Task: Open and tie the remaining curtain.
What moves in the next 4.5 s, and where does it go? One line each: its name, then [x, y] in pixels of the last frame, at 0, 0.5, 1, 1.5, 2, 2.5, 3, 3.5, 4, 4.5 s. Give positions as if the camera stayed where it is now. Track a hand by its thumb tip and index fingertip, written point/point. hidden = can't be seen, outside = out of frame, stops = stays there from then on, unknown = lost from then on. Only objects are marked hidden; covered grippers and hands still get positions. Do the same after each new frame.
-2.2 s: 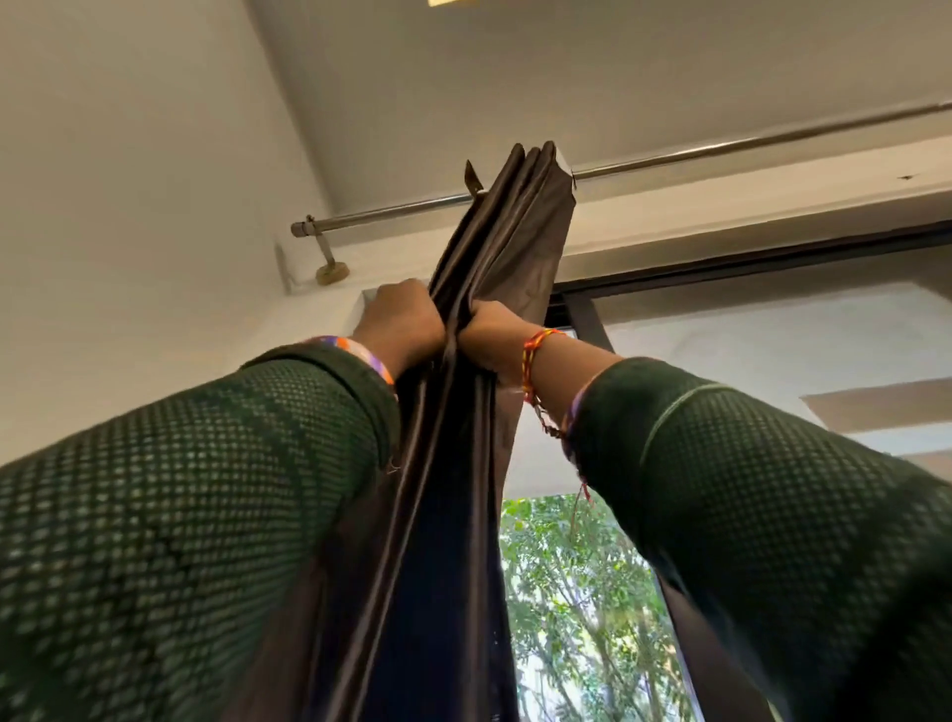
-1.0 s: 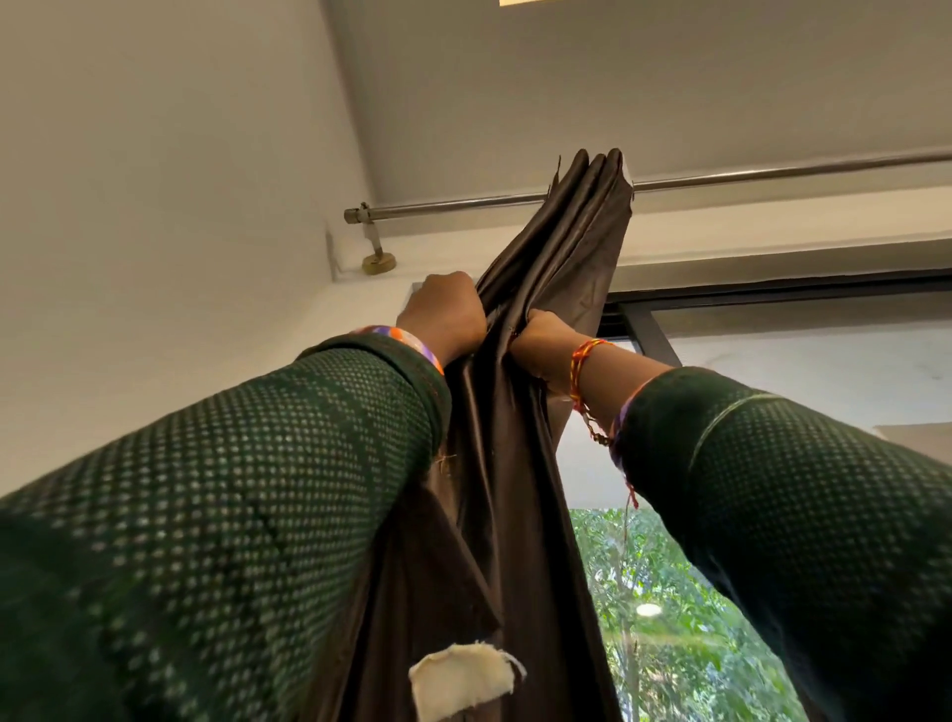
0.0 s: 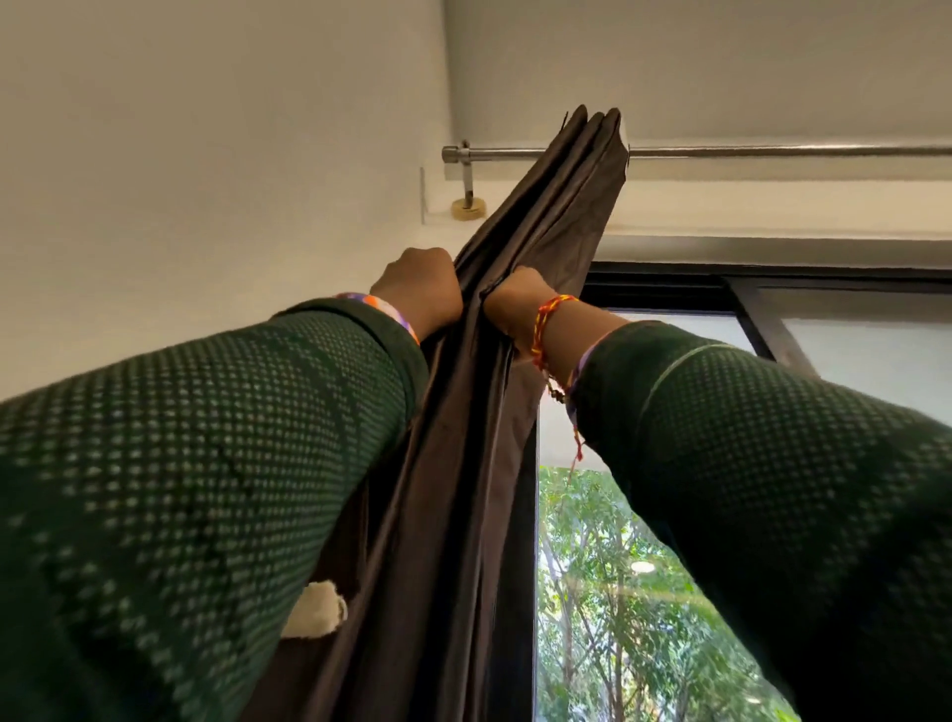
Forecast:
dark brown curtain: [473, 402] [541, 463] [594, 626] outside outside hidden hidden hidden hidden hidden
left hand: [449, 289]/[438, 284] [509, 371]/[500, 369] [574, 566]/[542, 558] outside unknown
right hand: [477, 291]/[497, 285] [537, 366]/[552, 351] [585, 568]/[601, 502] outside unknown

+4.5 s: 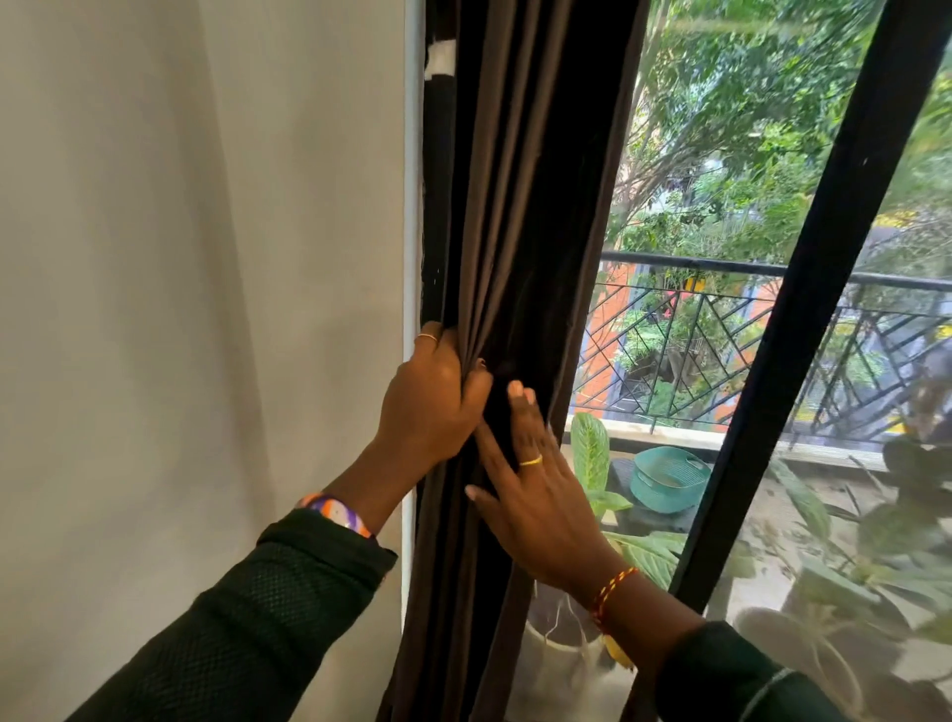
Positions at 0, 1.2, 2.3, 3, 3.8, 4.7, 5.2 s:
dark brown curtain: [513, 327] [506, 338] [506, 343] [498, 335] outside outside hidden
brown curtain tieback with white ends: [442, 37] [442, 37] [442, 37] [442, 37] [442, 37] [442, 37] outside
left hand: [488, 353]/[467, 340] [462, 366]/[487, 372] [460, 385]/[459, 388] [453, 368]/[459, 392] outside outside outside
right hand: [468, 472]/[483, 390] [481, 421]/[478, 396] [496, 442]/[526, 367] [550, 361]/[579, 314] [577, 108]/[562, 105] outside unknown

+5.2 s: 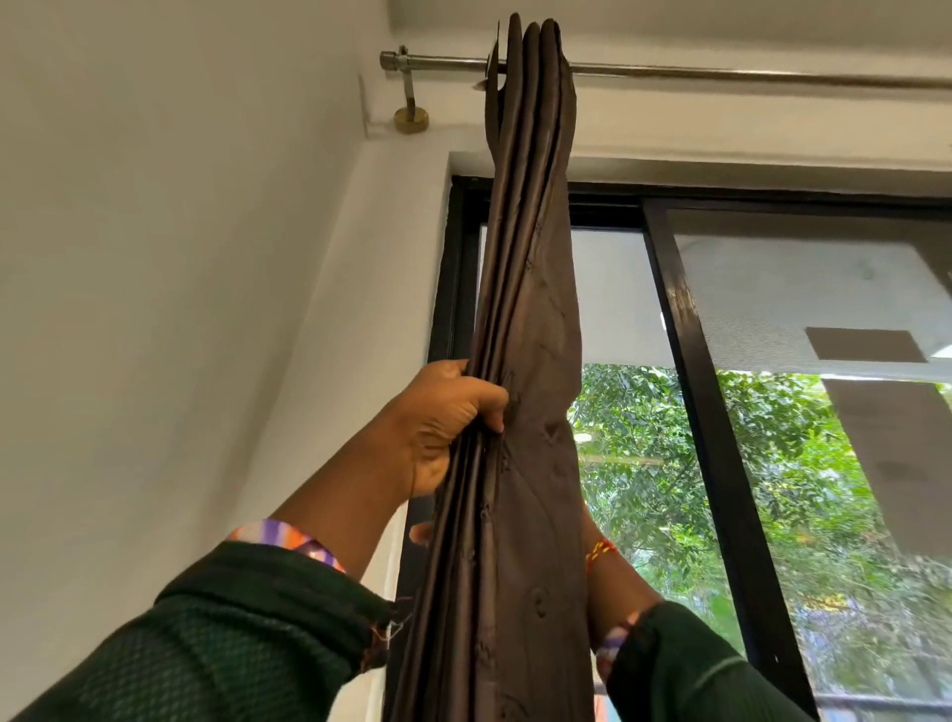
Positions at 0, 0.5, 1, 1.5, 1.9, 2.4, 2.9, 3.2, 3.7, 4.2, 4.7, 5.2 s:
dark brown curtain: [521, 395] [486, 406] [500, 420] [529, 491] [537, 491] [538, 488] [528, 452] [523, 459] [493, 489] [493, 489] [493, 489] outside
brown curtain tieback with white ends: [500, 581] [563, 506] [618, 441] [526, 422] [539, 394] [542, 375] [540, 355] [533, 362] [500, 400] [491, 408] [481, 413] [503, 445]
left hand: [491, 427]/[515, 406] [433, 423]/[440, 411] [449, 431]/[432, 424] [521, 483]/[531, 421] [532, 416]/[524, 404] [534, 385]/[536, 379] [536, 355]/[532, 369] [527, 362]/[513, 333] [498, 395]/[498, 408] [471, 401]/[482, 389] [435, 395]/[434, 396] outside/[476, 711]

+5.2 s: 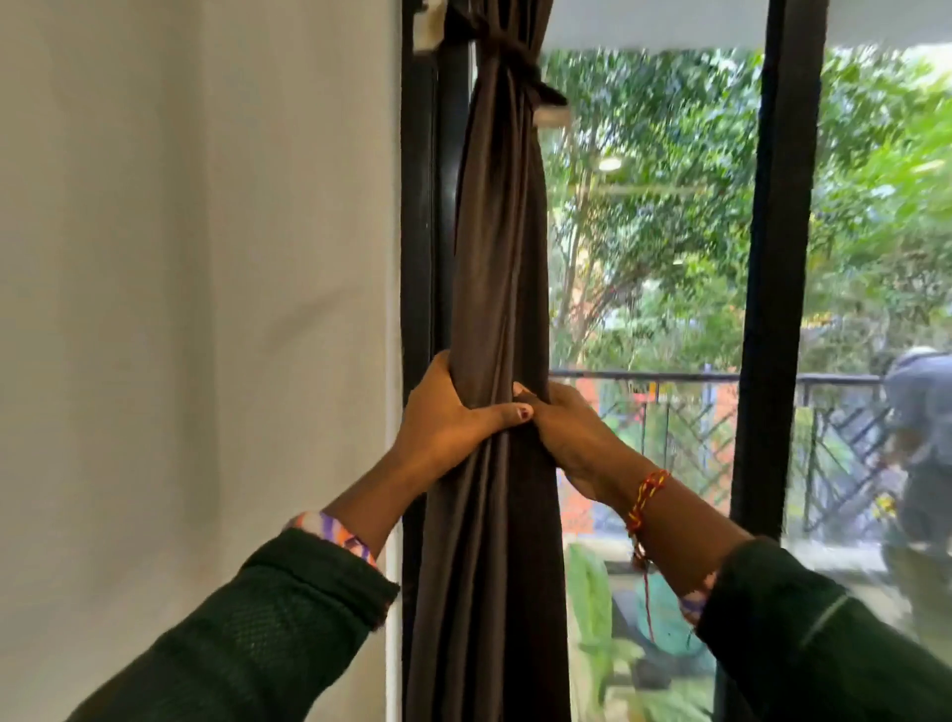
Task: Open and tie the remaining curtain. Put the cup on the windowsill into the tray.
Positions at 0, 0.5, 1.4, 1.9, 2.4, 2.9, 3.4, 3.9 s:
dark brown curtain: [498, 380] [493, 441] hidden hidden hidden hidden hidden hidden
left hand: [530, 405]/[479, 351] [505, 413]/[507, 381] outside outside outside outside outside unknown
right hand: [509, 387]/[491, 390] [513, 456]/[517, 442] outside outside outside unknown

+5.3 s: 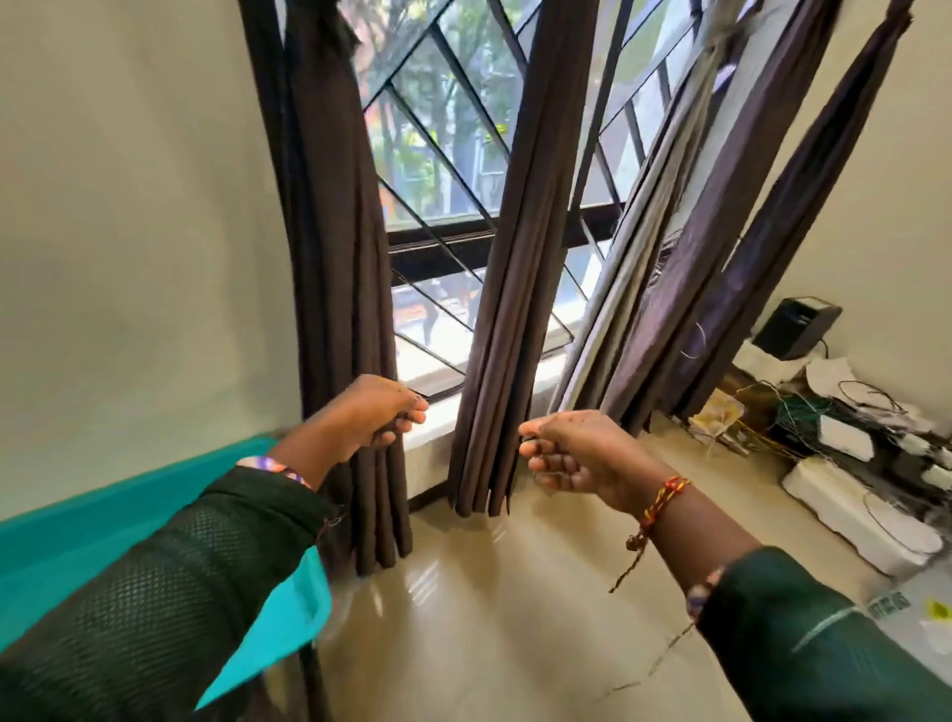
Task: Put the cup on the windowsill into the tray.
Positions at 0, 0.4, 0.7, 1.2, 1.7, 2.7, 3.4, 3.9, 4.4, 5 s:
clear glass cup: hidden hidden hidden hidden [361, 455] [361, 455] [368, 447] [443, 453] [487, 413] [126, 598]
clear glass cup: hidden hidden hidden hidden [490, 390] [490, 390] [470, 398] [474, 412] [521, 357] [222, 482]
left hand: [419, 401]/[428, 413] [428, 379]/[434, 385] [419, 363]/[428, 362] [447, 346]/[452, 344] [480, 355]/[483, 354] [392, 433]/[368, 445] [387, 430]/[377, 442] [457, 446]/[458, 449] [501, 403]/[487, 431] [176, 579]/[65, 617]
right hand: [529, 427]/[518, 433] [515, 382]/[504, 390] [453, 357]/[451, 358] [488, 330]/[495, 320] [532, 331]/[525, 327] [487, 392]/[487, 385] [469, 404]/[470, 402] [469, 422]/[472, 424] [501, 367]/[516, 373] [226, 500]/[238, 496]

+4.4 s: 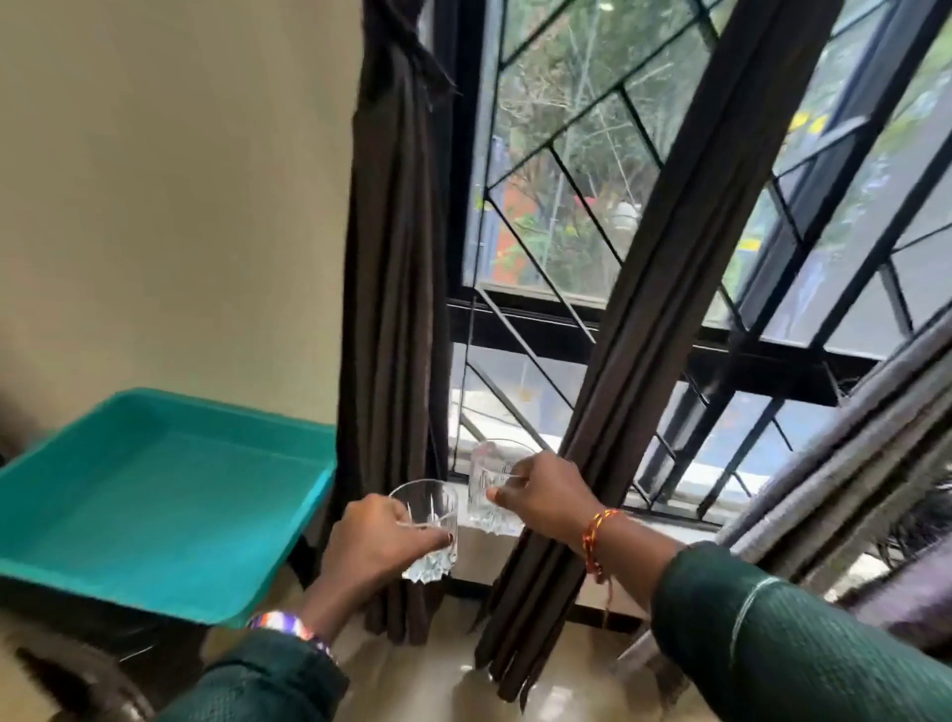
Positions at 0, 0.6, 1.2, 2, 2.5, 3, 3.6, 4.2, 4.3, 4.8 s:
clear glass cup: [424, 529] [87, 478] outside outside hidden hidden hidden hidden hidden hidden
clear glass cup: [498, 485] [187, 434] [45, 477] [6, 468] hidden hidden hidden hidden hidden hidden
small white bowl: hidden hidden hidden hidden hidden hidden [774, 553] [774, 553] [774, 552] [795, 609]
left hand: [455, 529]/[407, 550] [126, 488]/[74, 466] [24, 522]/outside [146, 489]/[155, 490] [506, 527]/[498, 534] [775, 619]/[779, 614] [851, 582]/[850, 562] [769, 543]/[769, 551] [765, 545]/[771, 552] [817, 598]/[785, 603]
right hand: [485, 484]/[508, 505] [197, 452]/[217, 456] [64, 494]/[76, 490] [153, 461]/[136, 464] [511, 511]/[492, 510] [783, 624]/[776, 615] [856, 614]/[851, 598] [787, 556]/[781, 564] [792, 565]/[776, 562] [819, 634]/[809, 637]

